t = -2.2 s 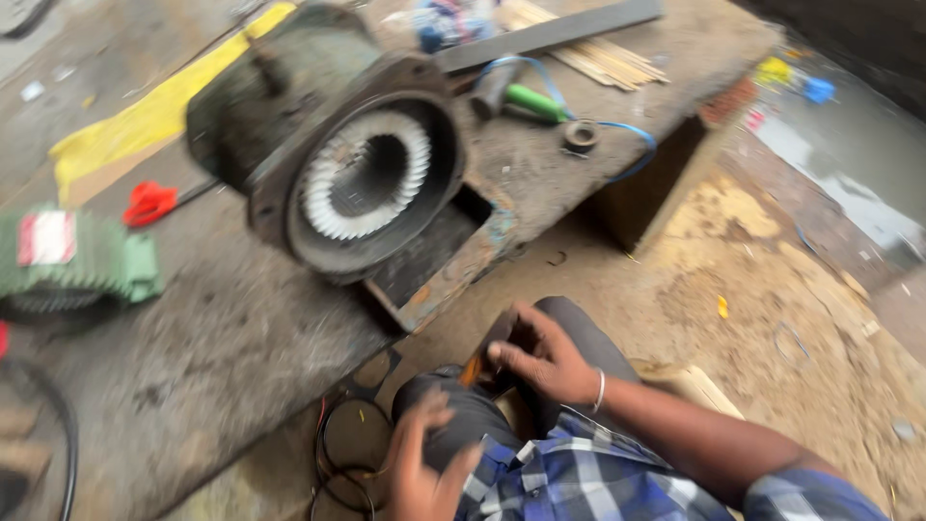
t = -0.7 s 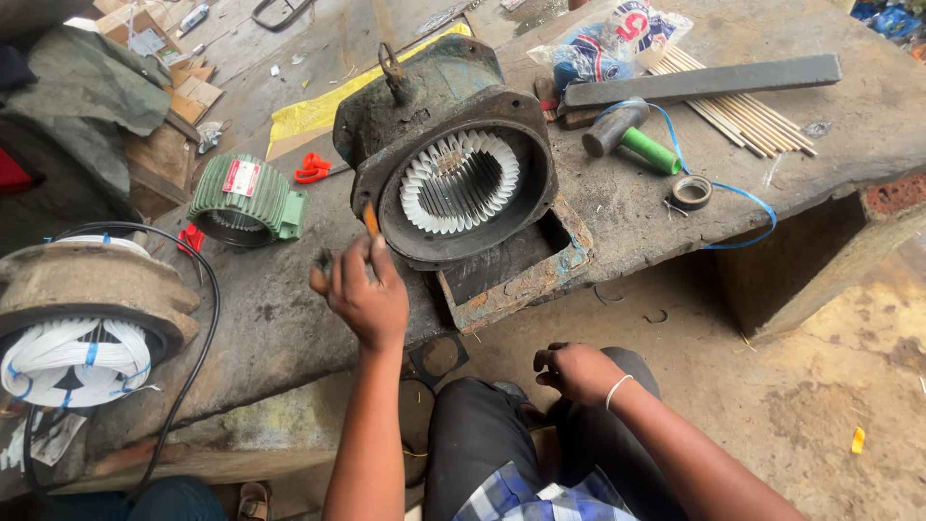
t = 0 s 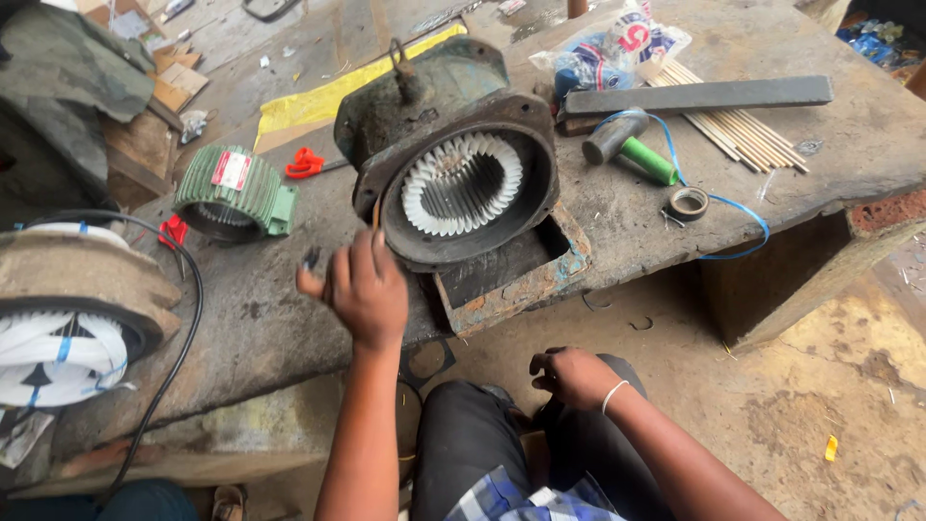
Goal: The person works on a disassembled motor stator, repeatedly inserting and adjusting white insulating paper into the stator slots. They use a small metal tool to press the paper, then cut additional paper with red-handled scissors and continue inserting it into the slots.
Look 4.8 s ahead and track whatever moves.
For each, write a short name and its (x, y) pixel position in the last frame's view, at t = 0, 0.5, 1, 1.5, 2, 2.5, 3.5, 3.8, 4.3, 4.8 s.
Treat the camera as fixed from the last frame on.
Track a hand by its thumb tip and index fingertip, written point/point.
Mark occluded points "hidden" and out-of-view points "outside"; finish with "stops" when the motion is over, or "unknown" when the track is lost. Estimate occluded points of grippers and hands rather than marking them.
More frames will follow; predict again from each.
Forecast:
flat metal blade with orange end: (376, 224) (346, 237) (316, 249) (346, 228) (337, 232) (339, 223) (421, 272) (419, 272) (415, 268) (437, 277)
left hand: (380, 218)/(377, 217) (378, 212)/(385, 208) (338, 246)/(332, 251) (353, 237)/(346, 237) (351, 241)/(348, 238) (347, 238)/(342, 230) (419, 273)/(414, 277) (417, 274)/(411, 280) (411, 270)/(404, 275) (432, 274)/(425, 275)

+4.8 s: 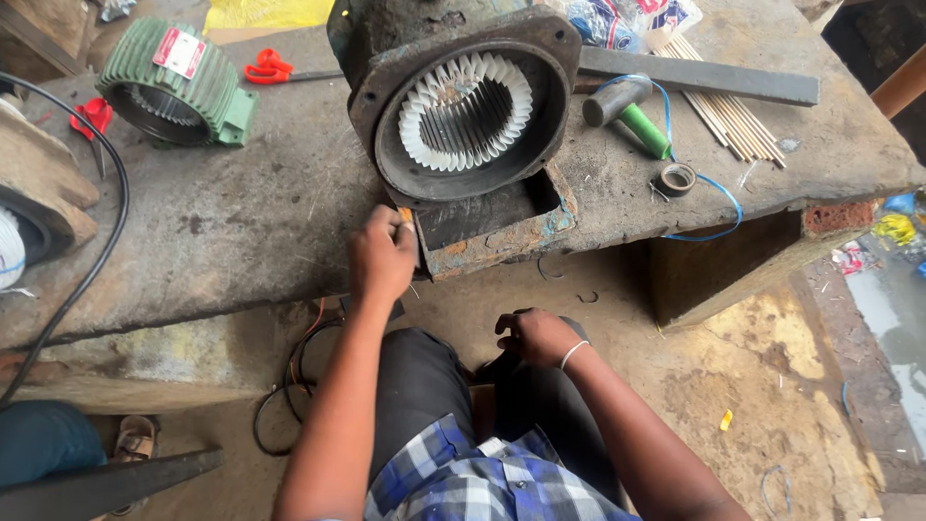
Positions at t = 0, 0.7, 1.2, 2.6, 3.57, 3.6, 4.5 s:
flat metal blade with orange end: (407, 220) (369, 224) (416, 218) (379, 220) (373, 217) (381, 218) (323, 206)
left hand: (401, 216)/(393, 216) (362, 233)/(370, 230) (407, 220)/(409, 221) (387, 228)/(387, 224) (384, 222)/(385, 221) (392, 220)/(392, 222) (329, 213)/(329, 215)
right hand: (489, 343)/(488, 326) (489, 352)/(488, 333) (483, 358)/(484, 336) (482, 365)/(483, 344) (475, 367)/(474, 342) stops

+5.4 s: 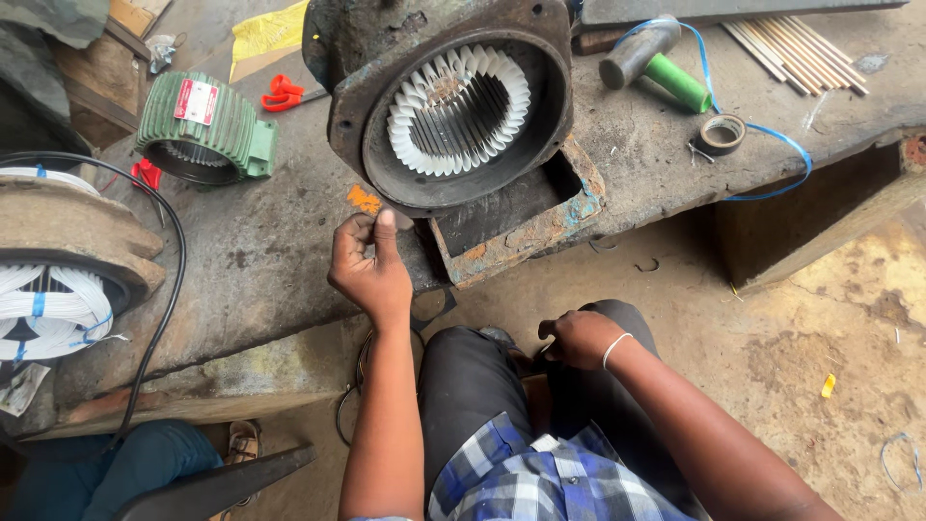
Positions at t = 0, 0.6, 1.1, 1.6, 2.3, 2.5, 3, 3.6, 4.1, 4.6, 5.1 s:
flat metal blade with orange end: (379, 210) (338, 179) (335, 174) (350, 187) (357, 174) (359, 192) (364, 235) (357, 234) stops
left hand: (382, 203)/(372, 210) (351, 192)/(341, 200) (352, 191)/(349, 206) (362, 192)/(353, 210) (372, 182)/(364, 199) (370, 194)/(361, 205) (363, 253)/(346, 251) (356, 105)/(342, 46) (327, 117)/(321, 87) (433, 318)/(424, 310) (445, 321)/(436, 313)
right hand: (535, 358)/(530, 330) (535, 360)/(529, 333) (535, 360)/(531, 334) (534, 361)/(529, 334) (542, 356)/(538, 332) (544, 355)/(540, 331) (554, 360)/(551, 350) (629, 6)/outside (612, 18)/outside (512, 166)/(514, 143) (531, 161)/(530, 139)

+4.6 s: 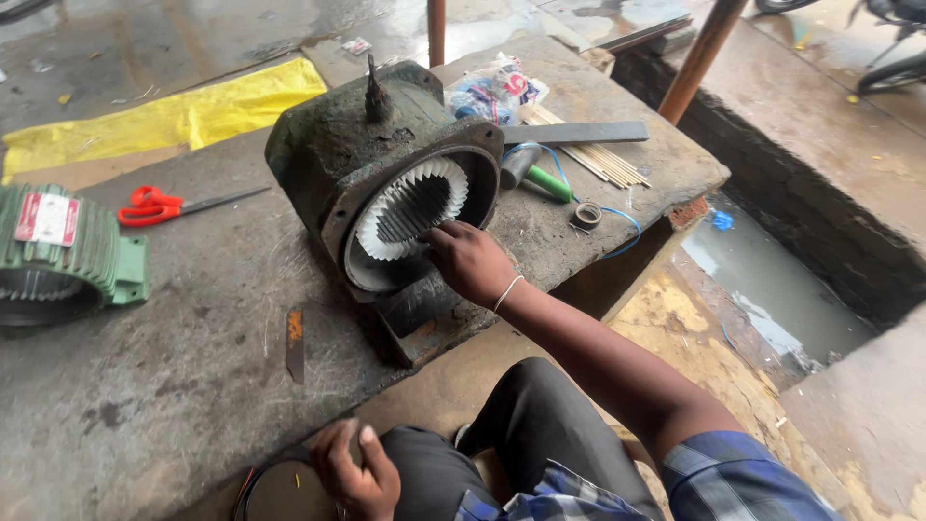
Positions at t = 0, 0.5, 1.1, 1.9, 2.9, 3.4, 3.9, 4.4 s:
left hand: (368, 424)/(356, 418) (375, 426)/(363, 420) (372, 424)/(357, 420) (369, 419)/(353, 414) (363, 418)/(342, 416) (371, 430)/(355, 427) (386, 421)/(376, 414) (415, 410)/(407, 397)
right hand: (426, 256)/(424, 236) (440, 251)/(437, 232) (433, 252)/(433, 232) (429, 242)/(439, 239) (428, 253)/(435, 248) (440, 254)/(442, 241) (452, 248)/(467, 247) (447, 249)/(456, 233)

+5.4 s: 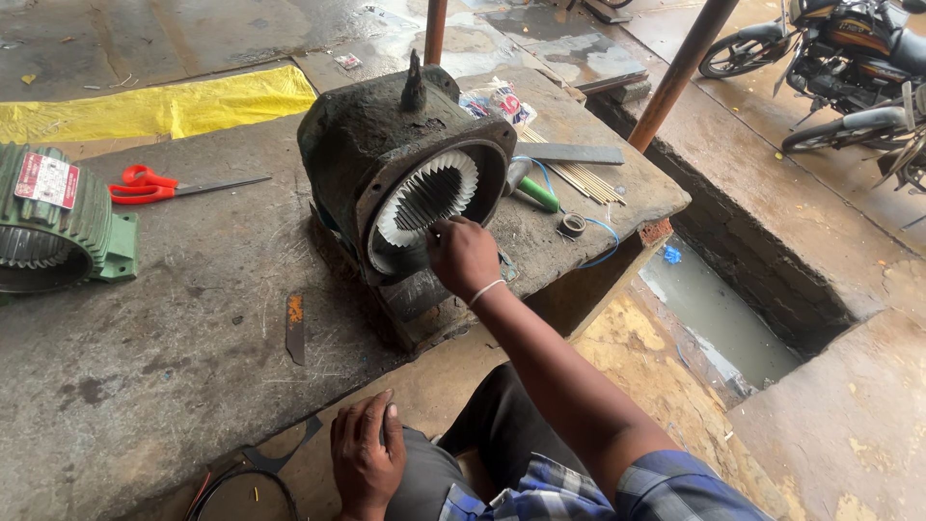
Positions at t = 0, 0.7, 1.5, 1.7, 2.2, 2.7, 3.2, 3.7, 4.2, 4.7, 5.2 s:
large red-handled scissors: (175, 188) (175, 188) (175, 188) (175, 188) (175, 188) (175, 188) (205, 165) (198, 101) (431, 425) (435, 437) (470, 421)
white insulating paper strip: hidden (447, 261) (219, 383) stops
white insulating paper strip: hidden (464, 259) (327, 384) (381, 419) hidden hidden hidden hidden (387, 445) (422, 394) (351, 398)
left hand: (392, 408)/(386, 392) (388, 411)/(384, 395) (377, 407)/(381, 388) (385, 418)/(386, 399) (458, 451)/(454, 437) (462, 446)/(463, 429) (471, 414)/(468, 396) (452, 436)/(449, 415) (380, 443)/(398, 430) (422, 386)/(424, 386) (375, 391)/(351, 368)
right hand: (430, 234)/(435, 234) (467, 289)/(478, 279) (387, 359)/(382, 347) (436, 424)/(410, 405) (553, 442)/(548, 434) (336, 320)/(319, 285) (189, 189)/(153, 133) (203, 130)/(173, 60) (474, 455)/(476, 376) (468, 442)/(444, 455) (495, 466)/(466, 448)

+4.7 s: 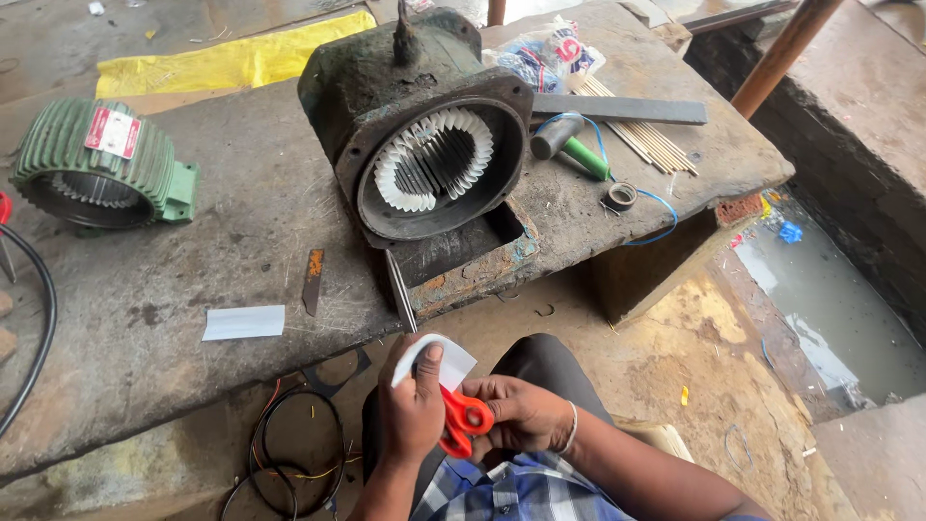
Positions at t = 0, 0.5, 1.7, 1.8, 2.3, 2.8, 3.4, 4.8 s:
large red-handled scissors: (446, 398) (484, 389) (470, 394) (470, 395) (473, 393) (483, 386) (342, 298) (326, 287)
white insulating paper strip: (435, 356) (369, 349) (398, 355) (398, 354) (401, 356) (423, 362) (348, 408) (433, 359)
left hand: (434, 349)/(440, 348) (390, 347)/(374, 321) (427, 341)/(419, 333) (426, 341)/(418, 333) (431, 342)/(421, 334) (452, 351)/(445, 342) (366, 400)/(361, 394) (426, 372)/(416, 352)
right hand: (476, 409)/(454, 415) (501, 436)/(479, 413) (471, 445)/(472, 425) (472, 446)/(473, 427) (473, 446)/(474, 430) (484, 438)/(486, 420) (380, 330)/(389, 308) (430, 380)/(419, 335)

